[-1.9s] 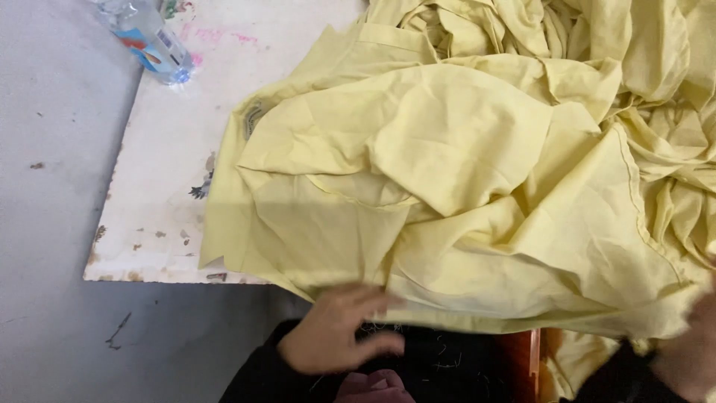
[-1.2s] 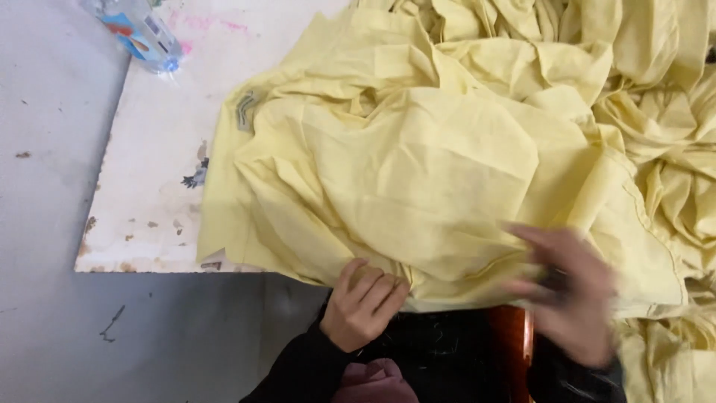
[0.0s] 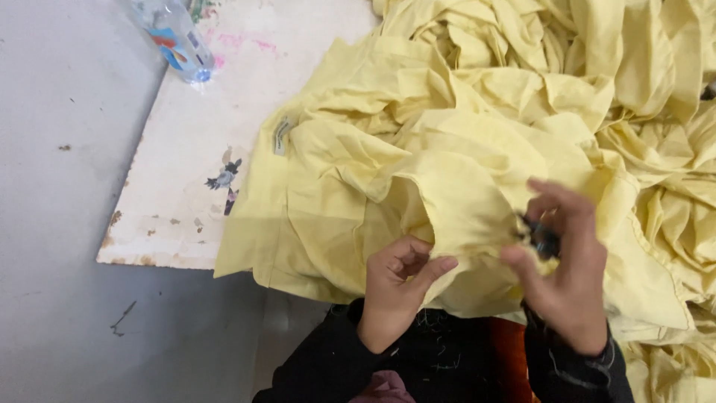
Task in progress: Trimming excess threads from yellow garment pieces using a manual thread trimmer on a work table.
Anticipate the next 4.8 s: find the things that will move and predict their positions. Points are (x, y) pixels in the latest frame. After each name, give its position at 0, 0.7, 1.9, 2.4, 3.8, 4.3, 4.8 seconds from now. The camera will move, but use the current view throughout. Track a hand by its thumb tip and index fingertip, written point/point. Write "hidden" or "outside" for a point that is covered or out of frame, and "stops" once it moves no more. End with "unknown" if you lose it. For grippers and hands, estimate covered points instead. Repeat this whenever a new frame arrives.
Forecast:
yellow button-up shirt: (436, 207) (446, 210) (434, 202) (443, 214) (474, 228) outside (466, 182)
black thread snips: (539, 236) (471, 290) (585, 210) (615, 223) hidden hidden hidden
left hand: (452, 259)/(438, 267) (429, 279)/(431, 287) (325, 248)/(323, 237) (284, 293)/(270, 300) (273, 79)/(300, 92) unknown
right hand: (501, 240)/(533, 184) (450, 298)/(467, 280) (537, 194)/(540, 199) (590, 189)/(590, 197) (669, 198)/(689, 189) unknown

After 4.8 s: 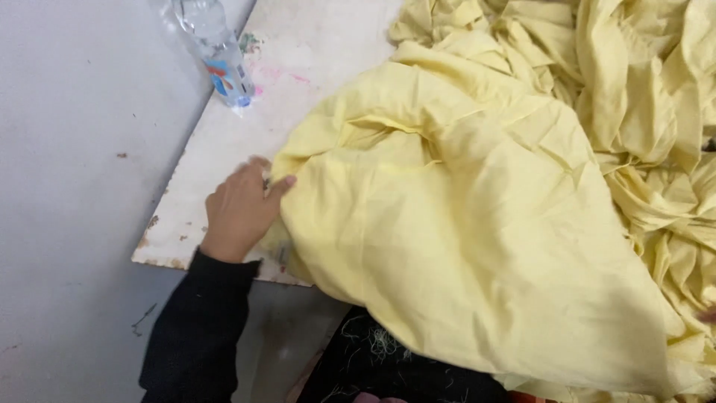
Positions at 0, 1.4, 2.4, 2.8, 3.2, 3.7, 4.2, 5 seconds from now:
yellow button-up shirt: (481, 224) (429, 211) (447, 222) (433, 231) (428, 232) (432, 231) (406, 240) (443, 247)
black thread snips: hidden (468, 261) (479, 299) (517, 278) (541, 261) (546, 251) (568, 242) (547, 236)
left hand: (301, 179)/(273, 179) (375, 219)/(380, 219) (394, 234)/(389, 263) (348, 215)/(349, 237) (393, 276)/(374, 255) (377, 259)/(366, 257) (307, 248)/(236, 222) (340, 315)/(335, 307)

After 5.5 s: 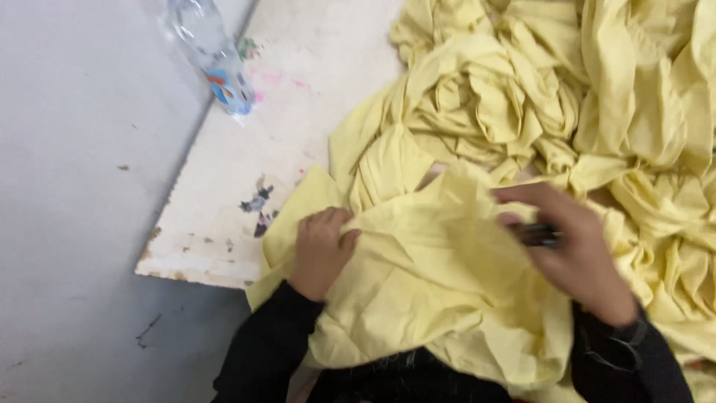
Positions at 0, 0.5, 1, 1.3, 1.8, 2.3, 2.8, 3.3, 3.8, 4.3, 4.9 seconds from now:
yellow button-up shirt: (431, 280) (428, 287) (475, 278) (482, 249) (460, 273) (458, 272) (463, 269) (456, 271) (457, 274) (455, 275) (465, 269)
black thread snips: (537, 234) (549, 171) (708, 164) (682, 222) (601, 263) (605, 268) (643, 285) (470, 256) (466, 262) (523, 280) (540, 308)
left hand: (365, 235)/(354, 222) (381, 273)/(391, 233) (383, 245)/(358, 240) (343, 126)/(324, 155) (326, 200)/(324, 213) (464, 281)/(468, 260) (408, 210)/(412, 202) (421, 252)/(418, 240) (427, 256)/(424, 246) (392, 222)/(415, 255) (459, 258)/(485, 282)
right hand: (504, 226)/(498, 198) (511, 184)/(497, 170) (649, 138)/(650, 141) (682, 183)/(668, 183) (578, 262)/(599, 244) (596, 248)/(594, 248) (602, 280)/(603, 254) (450, 266)/(469, 245) (446, 269)/(456, 254) (495, 262)/(500, 248) (512, 282)/(512, 266)

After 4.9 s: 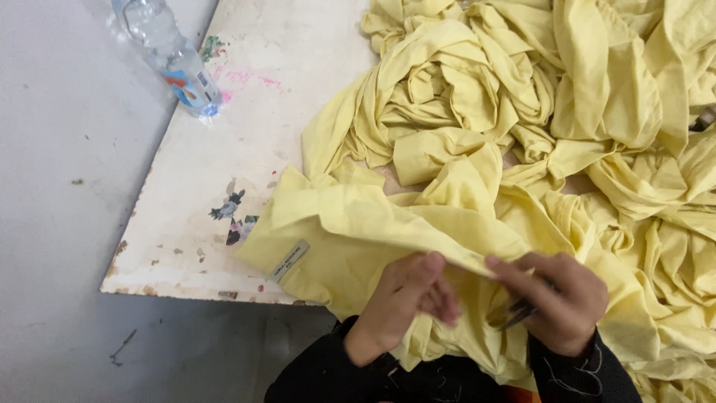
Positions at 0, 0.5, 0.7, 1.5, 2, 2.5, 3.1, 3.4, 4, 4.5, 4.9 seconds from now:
yellow button-up shirt: (447, 269) (452, 272) (449, 274) (467, 284) (469, 289) (470, 289) (466, 290) (461, 289) (478, 284) (476, 283) (466, 286)
black thread snips: (526, 306) (492, 279) (478, 286) (540, 289) (523, 312) (503, 277) (513, 263) (541, 273) (517, 292) (494, 298) (501, 272)
left hand: (440, 259)/(468, 281) (434, 259)/(430, 224) (435, 259)/(437, 230) (468, 275)/(463, 240) (465, 273)/(462, 284) (458, 274)/(453, 280) (416, 267)/(418, 256) (421, 240)/(421, 206) (450, 286)/(431, 316) (436, 280)/(439, 309) (443, 277)/(450, 286)
right hand: (497, 279)/(496, 263) (468, 284)/(481, 267) (458, 290)/(466, 276) (509, 280)/(509, 305) (478, 276)/(476, 274) (485, 285)/(501, 263) (484, 274)/(489, 228) (502, 269)/(495, 271) (496, 306)/(515, 274) (474, 304)/(479, 287) (478, 265)/(490, 238)

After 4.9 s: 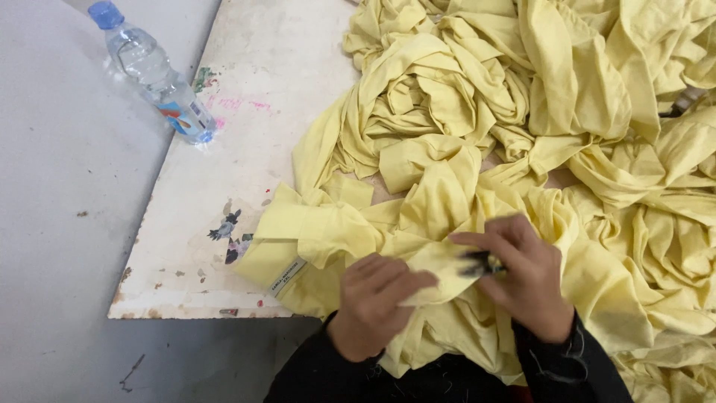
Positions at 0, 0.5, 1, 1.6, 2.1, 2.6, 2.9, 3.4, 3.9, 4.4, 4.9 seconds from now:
yellow button-up shirt: (447, 280) (443, 278) (444, 279) (443, 285) (444, 286) (437, 279) (431, 275) (430, 276) (436, 290) (432, 264) (428, 190)
black thread snips: (481, 264) (517, 258) (483, 271) (463, 268) (482, 257) (467, 272) (456, 285) (458, 290) (464, 277) (546, 188) (470, 128)
left hand: (423, 272)/(429, 281) (378, 232)/(378, 206) (424, 266)/(420, 283) (427, 268)/(424, 283) (433, 281)/(432, 276) (415, 291)/(406, 308) (409, 284)/(406, 303) (408, 288)/(405, 305) (396, 277)/(412, 284) (314, 159)/(329, 178) (414, 54)/(381, 57)
right hand: (460, 259)/(468, 233) (476, 255)/(476, 275) (464, 278)/(471, 253) (451, 273)/(455, 257) (456, 278)/(465, 248) (449, 285)/(461, 257) (439, 294)/(442, 274) (440, 303)/(445, 283) (434, 286)/(427, 245) (504, 196)/(496, 201) (438, 144)/(440, 103)

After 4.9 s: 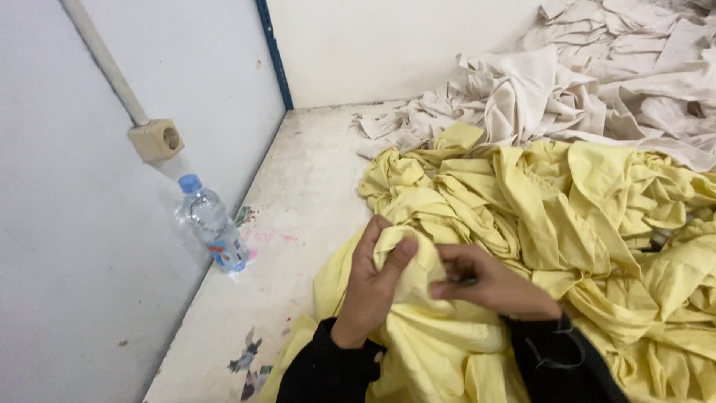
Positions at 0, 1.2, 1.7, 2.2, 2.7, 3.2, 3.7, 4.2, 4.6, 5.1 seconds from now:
yellow button-up shirt: (431, 336) (424, 322) (435, 336) (434, 327) (432, 322) (431, 323) (430, 328) (427, 321) (434, 320) (434, 320)
black thread snips: (461, 280) (453, 260) (468, 269) (461, 284) (450, 266) (434, 270) (463, 271) (476, 265) (513, 254) (473, 245)
left hand: (410, 241)/(388, 236) (424, 257)/(422, 270) (443, 288)/(447, 284) (423, 255)/(428, 259) (387, 259)/(399, 286) (395, 257)/(399, 285) (394, 262)/(398, 286) (369, 226)/(383, 238) (417, 260)/(384, 251) (403, 247)/(404, 268)
right hand: (437, 292)/(436, 258) (443, 265)/(444, 246) (449, 285)/(439, 268) (447, 258)/(455, 269) (437, 275)/(444, 256) (427, 276)/(434, 264) (433, 278)/(432, 254) (444, 277)/(445, 268) (492, 228)/(487, 244) (450, 256)/(465, 224)

